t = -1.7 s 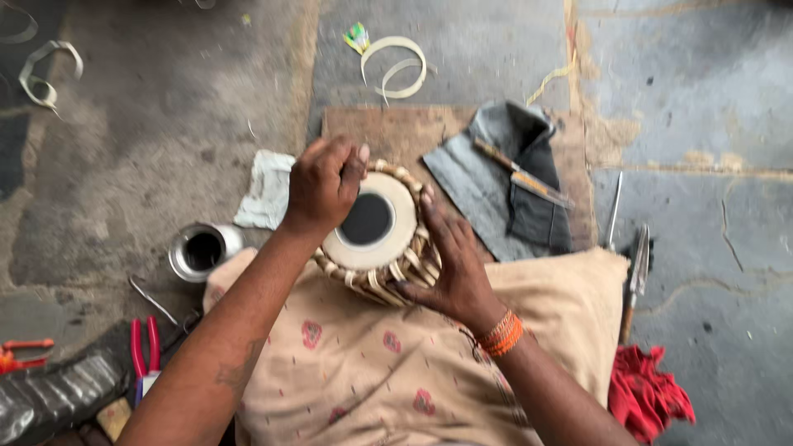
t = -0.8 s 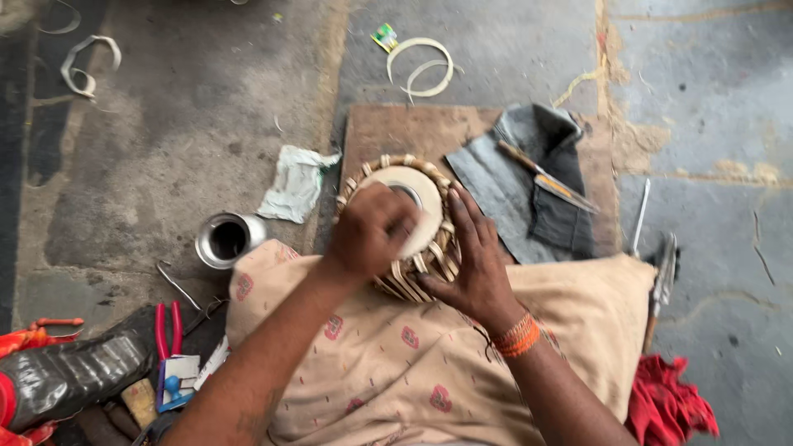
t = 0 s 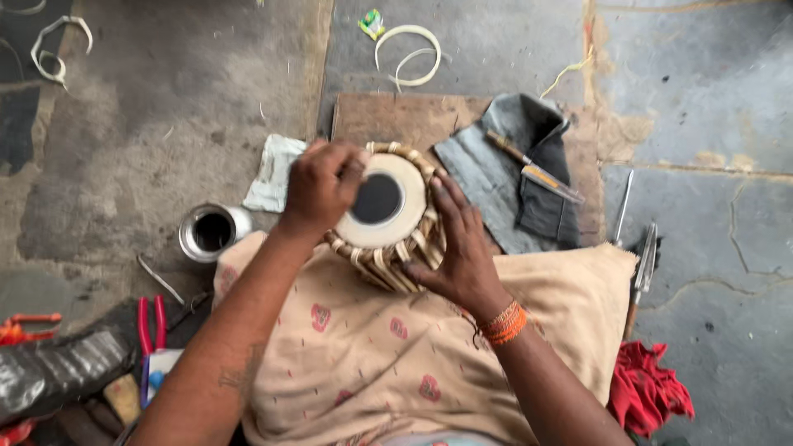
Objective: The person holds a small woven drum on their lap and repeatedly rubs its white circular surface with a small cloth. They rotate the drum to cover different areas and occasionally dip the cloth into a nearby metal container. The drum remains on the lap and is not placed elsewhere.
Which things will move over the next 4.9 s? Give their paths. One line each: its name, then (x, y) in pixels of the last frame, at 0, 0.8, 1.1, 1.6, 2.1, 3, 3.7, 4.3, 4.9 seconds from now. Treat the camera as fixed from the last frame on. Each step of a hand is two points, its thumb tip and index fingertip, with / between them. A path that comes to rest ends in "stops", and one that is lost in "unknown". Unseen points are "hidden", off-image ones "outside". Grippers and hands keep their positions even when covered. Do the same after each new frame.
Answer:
small laced drum with white head: (378, 204) (378, 204) (370, 202) (370, 207) (372, 209) (379, 211) (377, 210) (394, 210) (405, 205)
left hand: (373, 172)/(367, 170) (391, 172)/(384, 161) (377, 158)/(374, 151) (395, 180)/(386, 180) (380, 142)/(367, 159) (434, 177)/(419, 172) (433, 171)/(414, 168) (442, 141)/(428, 134) (450, 135)/(434, 138)
right hand: (404, 264)/(436, 178) (395, 265)/(428, 178) (387, 266)/(422, 178) (387, 268)/(427, 173) (392, 269)/(430, 173) (400, 273)/(441, 180) (402, 267)/(443, 175) (414, 264)/(453, 170) (423, 256)/(466, 165)

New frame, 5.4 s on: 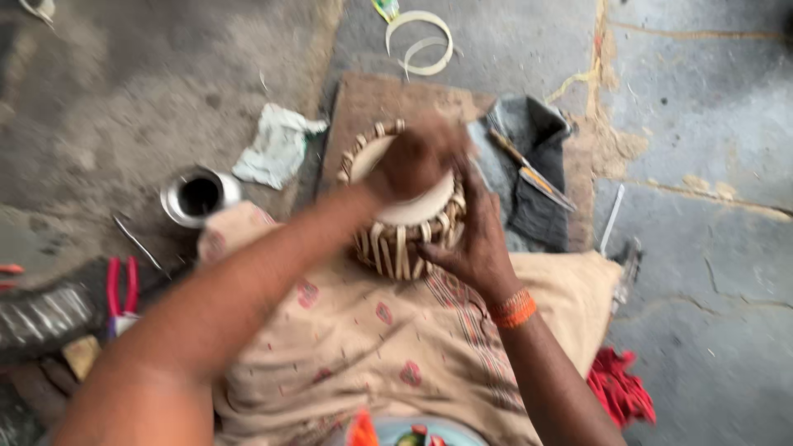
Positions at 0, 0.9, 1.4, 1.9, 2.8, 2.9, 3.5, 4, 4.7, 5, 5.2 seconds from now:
left hand: (455, 136)/(445, 134) (484, 188)/(465, 182) (450, 183)/(439, 182) (423, 179)/(414, 178) (419, 172)/(413, 168) (433, 195)/(428, 190) (430, 184)/(427, 179) (415, 164)/(414, 157) (428, 194)/(431, 186) (413, 187)/(417, 180) (391, 158)/(384, 145)
right hand: (411, 247)/(465, 158) (418, 256)/(463, 173) (419, 266)/(480, 181) (422, 268)/(475, 177) (419, 268)/(475, 179) (420, 268)/(474, 179) (421, 268)/(476, 179) (414, 263)/(473, 175) (412, 263)/(467, 171) stops

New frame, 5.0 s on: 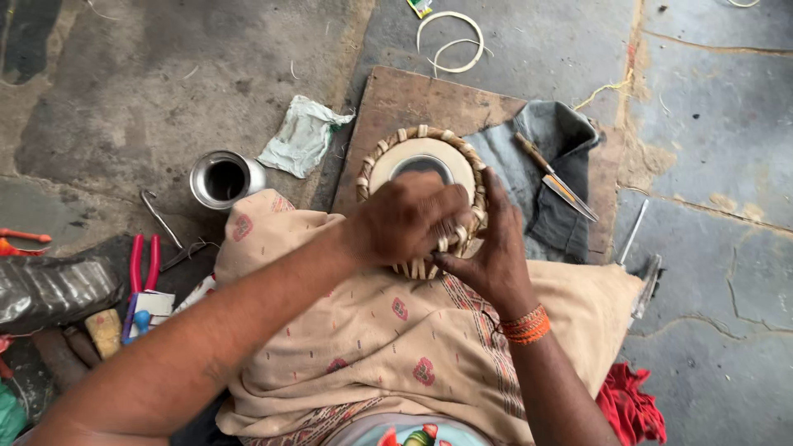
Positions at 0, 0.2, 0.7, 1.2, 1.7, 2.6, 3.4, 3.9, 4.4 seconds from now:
left hand: (437, 185)/(442, 179) (416, 155)/(410, 142) (435, 180)/(435, 167) (442, 200)/(436, 189) (464, 188)/(461, 179) (478, 170)/(471, 163) (472, 135)/(463, 131) (491, 171)/(482, 166) (482, 147)/(479, 143)

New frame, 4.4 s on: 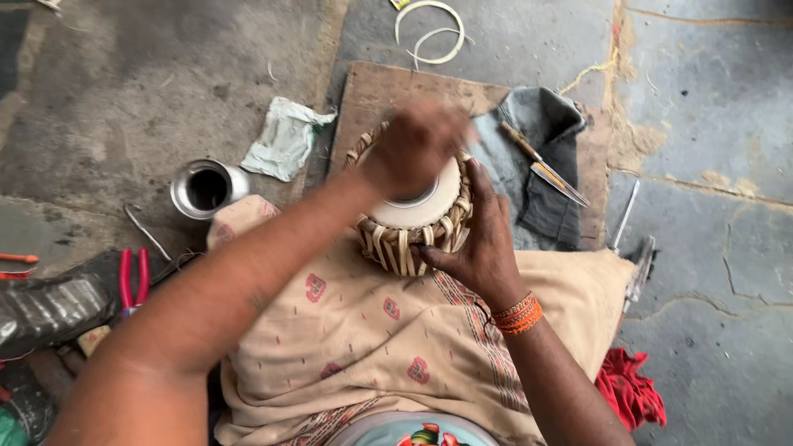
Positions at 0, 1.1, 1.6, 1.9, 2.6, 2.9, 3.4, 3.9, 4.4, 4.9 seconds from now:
small laced drum with white head: (408, 192) (415, 201) (428, 220) (433, 222) (434, 224) (434, 224) (440, 223) (452, 219) (467, 202) (477, 197)
smooth black polishing stone: hidden hidden hidden hidden hidden (496, 328) (514, 245) (470, 261) (513, 164) (489, 178)
left hand: (464, 140)/(462, 136) (481, 182)/(474, 173) (477, 255)/(466, 241) (496, 257)/(482, 245) (506, 361)/(503, 304) (419, 312)/(429, 249) (427, 304)/(419, 227) (455, 288)/(410, 195) (456, 273)/(419, 166) (463, 265)/(434, 162)
right hand: (420, 252)/(471, 167) (429, 265)/(484, 181) (438, 296)/(502, 212) (442, 288)/(506, 211) (512, 358)/(488, 323) (503, 339)/(493, 307) (483, 254)/(508, 225) (461, 245)/(474, 224) (479, 176)/(495, 162) (481, 162)/(485, 151)

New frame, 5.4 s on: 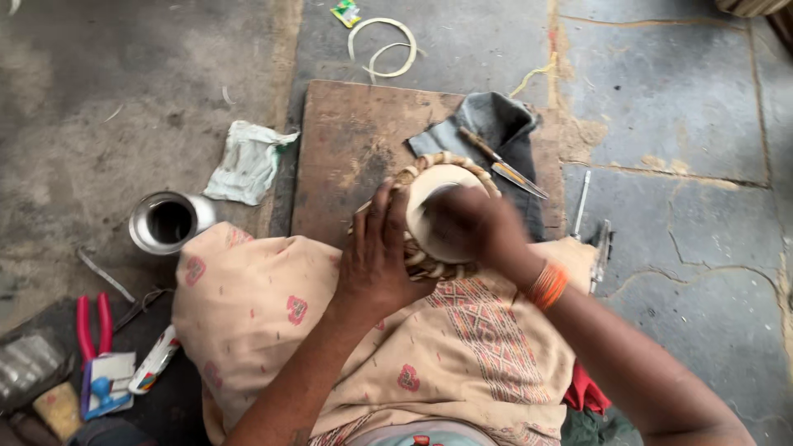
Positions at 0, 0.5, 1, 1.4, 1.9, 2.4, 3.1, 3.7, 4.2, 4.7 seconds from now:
small laced drum with white head: (439, 216) (426, 221) (408, 233) (419, 217) (433, 218) (442, 215) (443, 217) (447, 219) stops
smooth black polishing stone: (444, 214) (455, 168) (388, 246) (384, 259) (450, 165) (436, 230) (454, 208) (430, 246) (473, 147) (453, 201)
left hand: (434, 280)/(399, 191) (419, 283)/(372, 198) (411, 297)/(340, 224) (417, 279)/(383, 206) (436, 281)/(381, 187) (449, 276)/(396, 188) (449, 277)/(402, 188) (446, 274)/(400, 192) (454, 274)/(403, 182) (464, 272)/(429, 186)
right hand: (442, 219)/(442, 207) (433, 176)/(437, 167) (382, 238)/(381, 222) (393, 218)/(391, 202) (430, 180)/(430, 171) (430, 222)/(434, 207) (455, 192)/(453, 180) (432, 224)/(432, 207) (447, 152)/(444, 137) (454, 174)/(445, 161)

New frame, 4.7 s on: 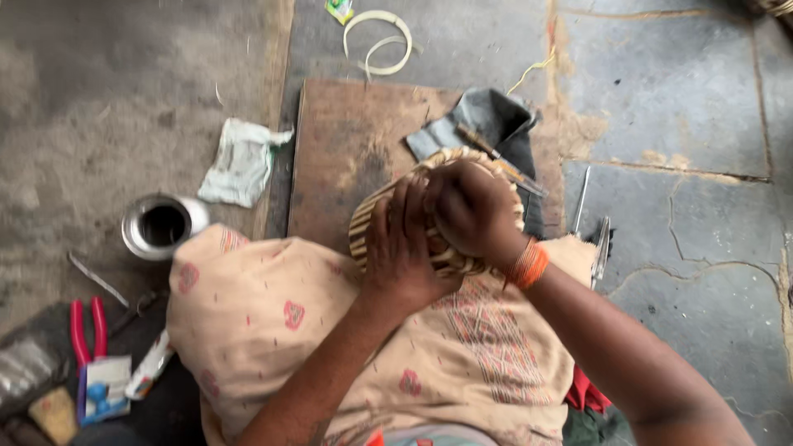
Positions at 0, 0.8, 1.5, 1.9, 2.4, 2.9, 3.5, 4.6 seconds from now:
small laced drum with white head: (446, 214) (406, 220) (432, 206) (434, 215) (433, 218) (434, 217) (423, 221) (425, 221)
smooth black polishing stone: (451, 202) (421, 158) (454, 184) (430, 244) (473, 167) (420, 256) (431, 220) (394, 272)
left hand: (463, 273)/(425, 187) (404, 291)/(353, 236) (440, 274)/(389, 177) (446, 280)/(384, 189) (438, 286)/(385, 189) (440, 279)/(384, 192) (434, 281)/(377, 195) (426, 279)/(367, 203)
right hand: (451, 175)/(442, 161) (393, 182)/(390, 170) (439, 193)/(438, 180) (428, 225)/(424, 210) (444, 178)/(440, 165) (423, 234)/(421, 217) (429, 216)/(425, 200) (403, 247)/(397, 229)

